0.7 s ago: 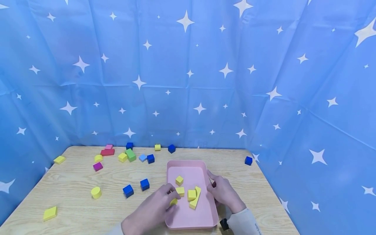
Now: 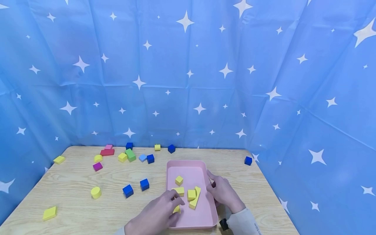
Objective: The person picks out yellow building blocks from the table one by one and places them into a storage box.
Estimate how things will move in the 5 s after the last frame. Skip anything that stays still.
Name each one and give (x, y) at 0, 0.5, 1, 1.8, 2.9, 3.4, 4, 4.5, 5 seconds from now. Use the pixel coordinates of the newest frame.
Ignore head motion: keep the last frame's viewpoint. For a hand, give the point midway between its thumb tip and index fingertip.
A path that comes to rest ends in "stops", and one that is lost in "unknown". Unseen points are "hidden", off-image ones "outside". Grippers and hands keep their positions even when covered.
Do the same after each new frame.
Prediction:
yellow cylinder block: (96, 193) (96, 193) (96, 193) hidden (104, 187) (130, 183) (158, 187) (182, 200) (186, 206)
left hand: (187, 212) (185, 207) (176, 197) (120, 186) (114, 188) (139, 184) (168, 190) (191, 204) (196, 210)

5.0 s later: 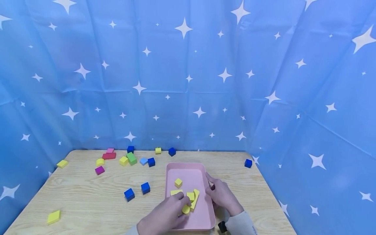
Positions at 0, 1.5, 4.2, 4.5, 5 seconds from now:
yellow flat square block: (54, 217) (54, 217) (84, 200) (99, 194) (123, 186)
left hand: (195, 213) (154, 197) (89, 203) (106, 195) (131, 186)

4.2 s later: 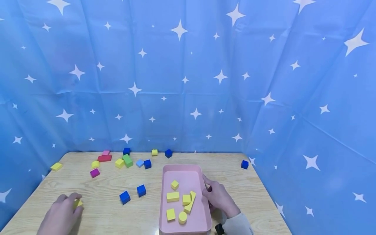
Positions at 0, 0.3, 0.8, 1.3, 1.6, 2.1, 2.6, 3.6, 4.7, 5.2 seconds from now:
yellow flat square block: (78, 204) (94, 197) (119, 189) (138, 185) (148, 182) (164, 175) (170, 175) (170, 179) stops
left hand: (83, 206) (101, 198) (126, 188) (145, 185) (156, 183) (172, 174) (178, 174) (173, 164) (163, 158) (160, 159)

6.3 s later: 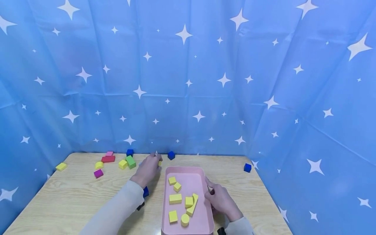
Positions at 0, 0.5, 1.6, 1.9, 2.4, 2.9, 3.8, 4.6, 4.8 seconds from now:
yellow cylinder block: (160, 163) (166, 169) (187, 181) (188, 184) (190, 188) stops
left hand: (165, 165) (173, 170) (195, 185) (196, 188) (192, 184) (180, 178) (138, 169) (129, 165) (129, 167)

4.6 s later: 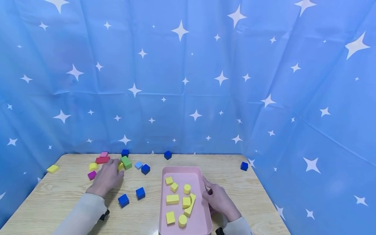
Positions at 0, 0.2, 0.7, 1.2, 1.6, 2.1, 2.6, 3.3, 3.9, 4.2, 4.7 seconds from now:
yellow cube block: (120, 166) (121, 168) (120, 171) (123, 171) (134, 174) (152, 181) (168, 194) (178, 204) (178, 210) stops
left hand: (125, 166) (125, 168) (124, 171) (129, 172) (142, 175) (160, 183) (176, 196) (187, 208) (185, 206) (179, 201) (162, 195)

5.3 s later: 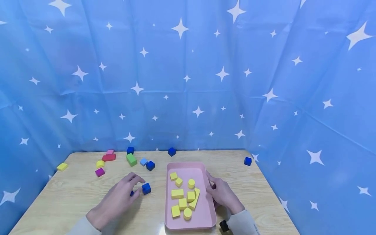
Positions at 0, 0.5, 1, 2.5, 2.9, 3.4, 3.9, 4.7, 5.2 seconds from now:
yellow half-round block: (100, 164) (100, 164) (100, 164) (107, 169) (110, 169) (117, 169) (127, 170) (149, 172) (162, 176)
left hand: (148, 188) (120, 177) (105, 169) (112, 171) (115, 170) (123, 171) (133, 172) (154, 174) (167, 178)

